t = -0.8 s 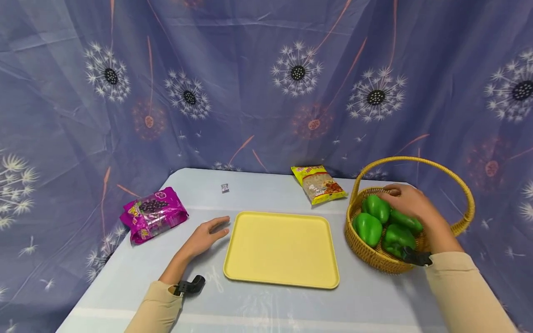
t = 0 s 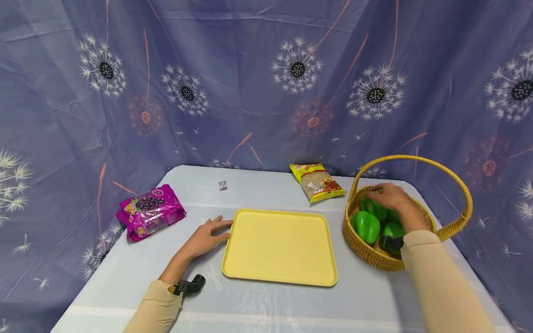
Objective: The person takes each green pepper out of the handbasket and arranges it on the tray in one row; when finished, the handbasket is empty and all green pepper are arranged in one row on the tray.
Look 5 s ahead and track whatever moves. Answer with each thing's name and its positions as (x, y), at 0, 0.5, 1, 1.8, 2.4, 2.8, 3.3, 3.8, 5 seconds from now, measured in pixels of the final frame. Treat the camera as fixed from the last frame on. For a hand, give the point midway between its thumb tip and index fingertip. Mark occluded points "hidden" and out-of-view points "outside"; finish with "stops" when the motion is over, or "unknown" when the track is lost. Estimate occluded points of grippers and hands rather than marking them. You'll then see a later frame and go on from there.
green bell pepper: (374, 207) (373, 207) (373, 206) (377, 196) (369, 195) (348, 197) (327, 200) (305, 198) (261, 212)
right hand: (371, 192) (370, 196) (372, 195) (378, 194) (373, 197) (352, 198) (328, 203) (306, 203) (264, 215)

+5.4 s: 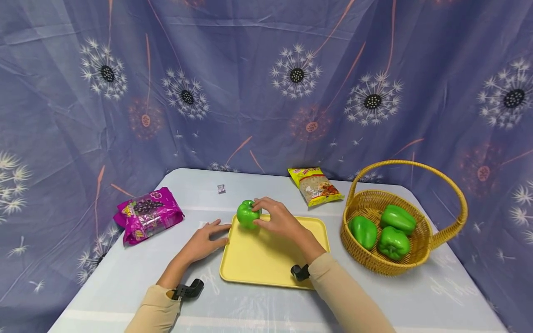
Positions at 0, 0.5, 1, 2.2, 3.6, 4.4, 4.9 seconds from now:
right hand: (252, 219) (250, 218) (246, 216) (258, 205) (310, 198) (356, 196) (375, 196)

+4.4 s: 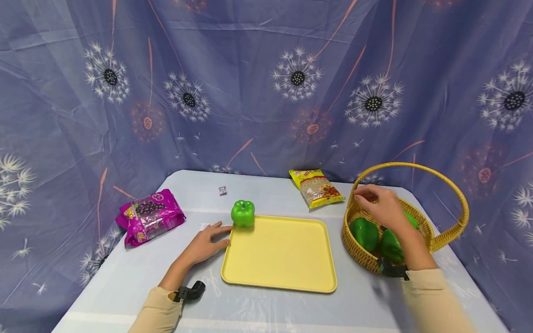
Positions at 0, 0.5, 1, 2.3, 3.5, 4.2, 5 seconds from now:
green bell pepper: (406, 220) (406, 220) (399, 221) (379, 207) (359, 204) (332, 203) (312, 205)
right hand: (357, 197) (376, 198) (384, 210) (379, 200) (368, 204) (340, 206) (320, 208)

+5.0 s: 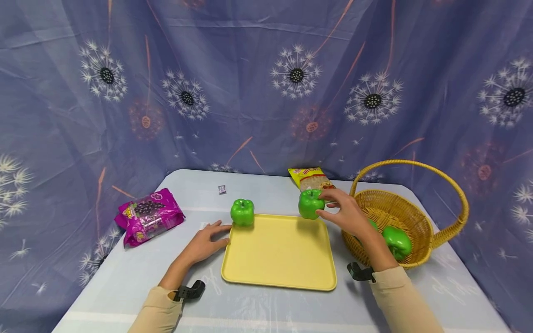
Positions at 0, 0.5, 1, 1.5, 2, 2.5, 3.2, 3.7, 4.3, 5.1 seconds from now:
green bell pepper: (311, 203) (300, 205) (286, 208) (275, 212) (266, 212) stops
right hand: (319, 206) (306, 208) (292, 211) (279, 215) (271, 217) (269, 214) (295, 207) (316, 208) (349, 208) (358, 221)

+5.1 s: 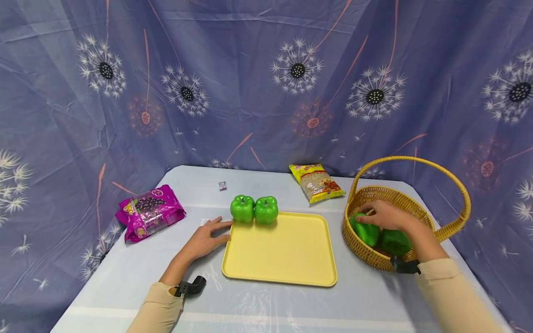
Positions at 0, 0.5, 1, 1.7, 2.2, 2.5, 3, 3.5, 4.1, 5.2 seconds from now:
green bell pepper: (365, 228) (365, 228) (365, 228) (363, 214) (358, 200) (343, 198) (318, 199) (303, 204) (296, 210) (289, 210)
right hand: (359, 218) (357, 218) (355, 219) (358, 206) (358, 194) (342, 192) (314, 193) (297, 200) (289, 210) (294, 200)

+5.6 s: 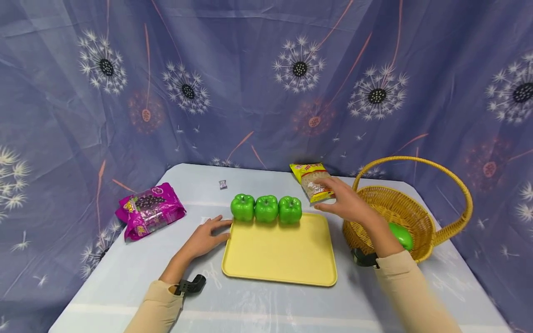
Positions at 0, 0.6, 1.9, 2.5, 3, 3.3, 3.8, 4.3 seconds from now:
green bell pepper: (399, 238) (399, 238) (396, 239) (384, 229) (373, 215) (361, 203) (335, 200) (323, 205)
right hand: (315, 195) (342, 202) (386, 238) (381, 222) (378, 203) (369, 194) (341, 191) (326, 194)

